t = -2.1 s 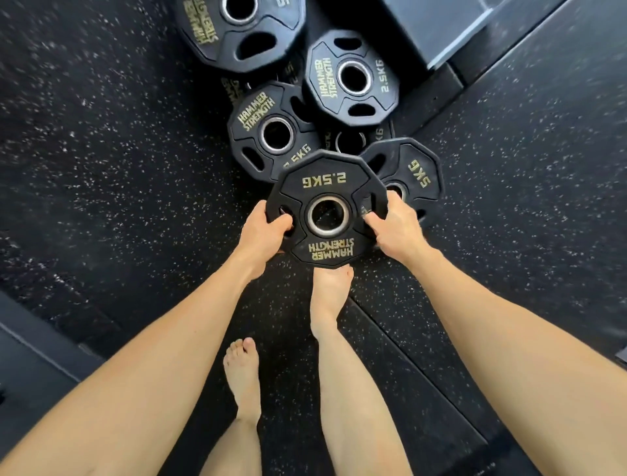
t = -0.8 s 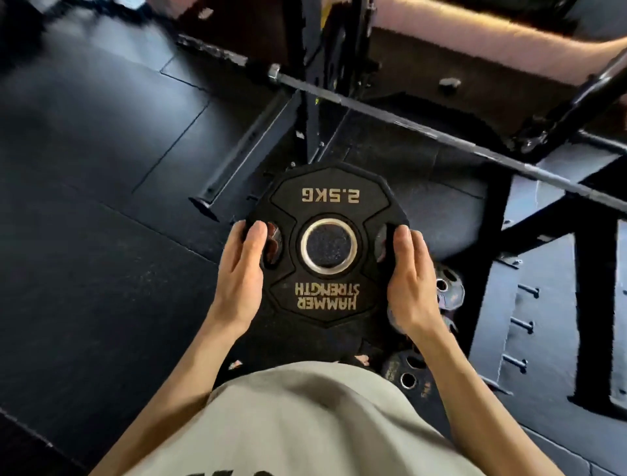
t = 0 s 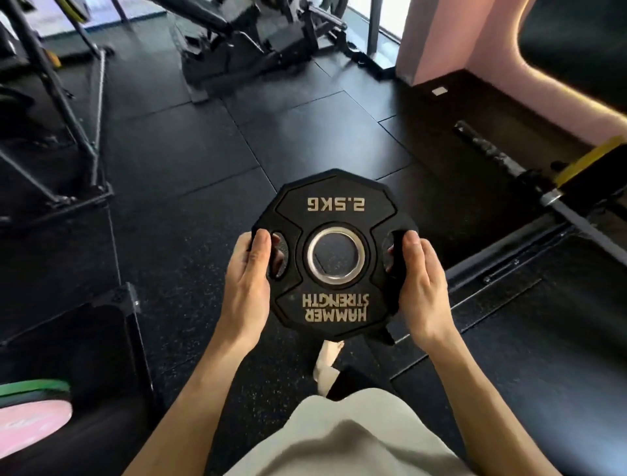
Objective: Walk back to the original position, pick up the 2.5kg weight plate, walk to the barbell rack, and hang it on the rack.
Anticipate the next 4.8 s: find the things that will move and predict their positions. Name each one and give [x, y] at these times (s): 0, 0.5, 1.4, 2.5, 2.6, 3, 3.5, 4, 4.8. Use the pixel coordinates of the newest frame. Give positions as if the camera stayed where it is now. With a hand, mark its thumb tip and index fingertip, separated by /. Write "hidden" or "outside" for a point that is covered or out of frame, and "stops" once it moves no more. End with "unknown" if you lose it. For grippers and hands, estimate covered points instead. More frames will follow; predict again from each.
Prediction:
black 2.5kg weight plate: [335, 255] [304, 106] outside outside outside outside outside outside outside
left hand: [265, 234]/[282, 249] [256, 72]/[269, 84] outside outside outside outside outside outside outside
right hand: [409, 233]/[391, 256] [351, 81]/[342, 100] outside outside outside outside outside outside outside

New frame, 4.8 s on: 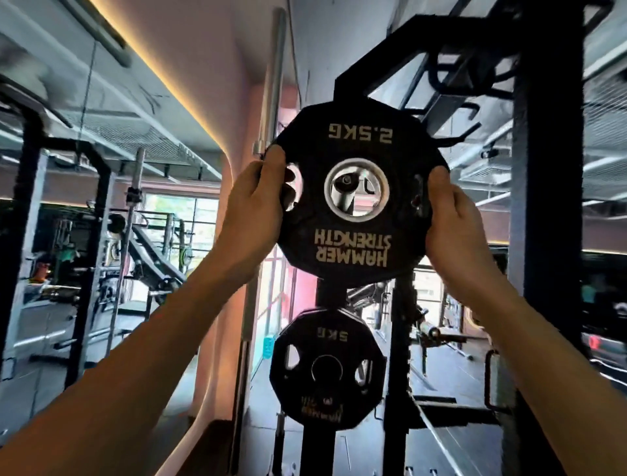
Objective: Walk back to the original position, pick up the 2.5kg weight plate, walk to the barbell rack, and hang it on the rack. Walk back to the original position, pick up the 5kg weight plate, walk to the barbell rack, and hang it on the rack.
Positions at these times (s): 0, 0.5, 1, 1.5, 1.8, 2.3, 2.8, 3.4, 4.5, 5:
black 2.5kg weight plate: [357, 190] [346, 170] [341, 197] [339, 205] [339, 207] [338, 208] [341, 223] hidden hidden hidden
left hand: [276, 144]/[296, 177] [299, 140]/[313, 165] [306, 173]/[313, 188] [308, 183]/[313, 195] [309, 186]/[314, 197] [307, 205]/[307, 204] [306, 324]/[308, 329] outside unknown
right hand: [437, 164]/[406, 191] [399, 150]/[382, 173] [378, 179]/[371, 195] [376, 191]/[369, 204] [374, 193]/[366, 209] [371, 211]/[370, 220] [398, 337]/[388, 344] outside unknown

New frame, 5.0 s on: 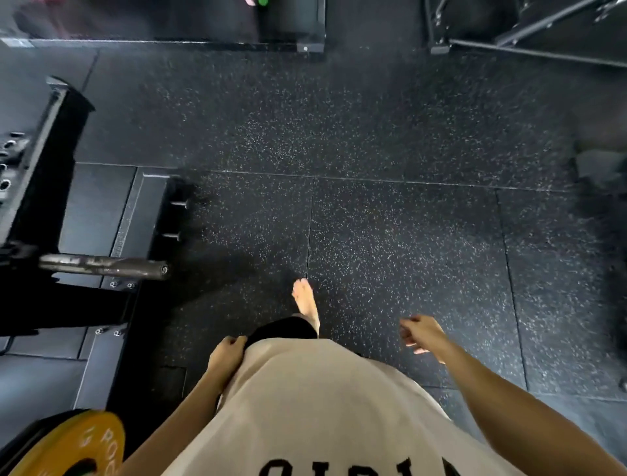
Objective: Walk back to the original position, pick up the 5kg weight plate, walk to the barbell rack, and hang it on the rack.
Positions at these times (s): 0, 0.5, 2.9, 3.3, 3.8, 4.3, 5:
left hand: [242, 337]/[239, 343] [262, 182]/[259, 189] outside outside outside outside [3, 158]/outside
right hand: [402, 321]/[402, 330] [385, 176]/[387, 183] outside outside outside outside [22, 135]/[26, 132]

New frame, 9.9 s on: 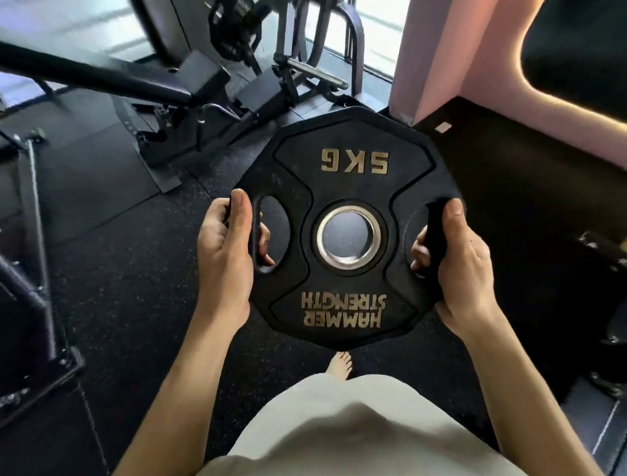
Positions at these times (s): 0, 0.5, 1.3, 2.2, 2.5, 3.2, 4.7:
black 5kg weight plate: [348, 236] [373, 53] outside outside outside outside outside
left hand: [243, 175]/[258, 205] [316, 20]/[320, 44] outside outside outside outside outside
right hand: [451, 188]/[422, 229] [440, 33]/[421, 71] outside outside outside outside outside

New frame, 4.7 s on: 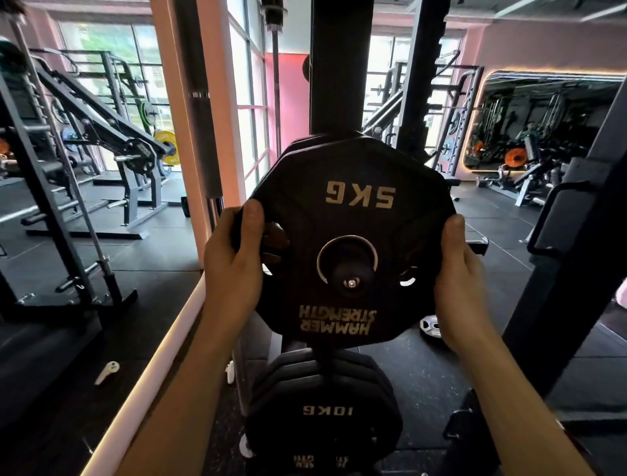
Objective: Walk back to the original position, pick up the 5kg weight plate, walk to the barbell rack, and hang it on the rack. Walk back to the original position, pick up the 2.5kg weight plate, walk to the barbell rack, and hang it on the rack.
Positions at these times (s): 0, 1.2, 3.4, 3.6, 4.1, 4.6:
black 5kg weight plate: [348, 255] [343, 231] hidden hidden hidden hidden
left hand: [250, 203]/[269, 217] [270, 393]/[266, 386] outside outside outside outside
right hand: [454, 216]/[406, 243] [399, 377]/[395, 393] unknown

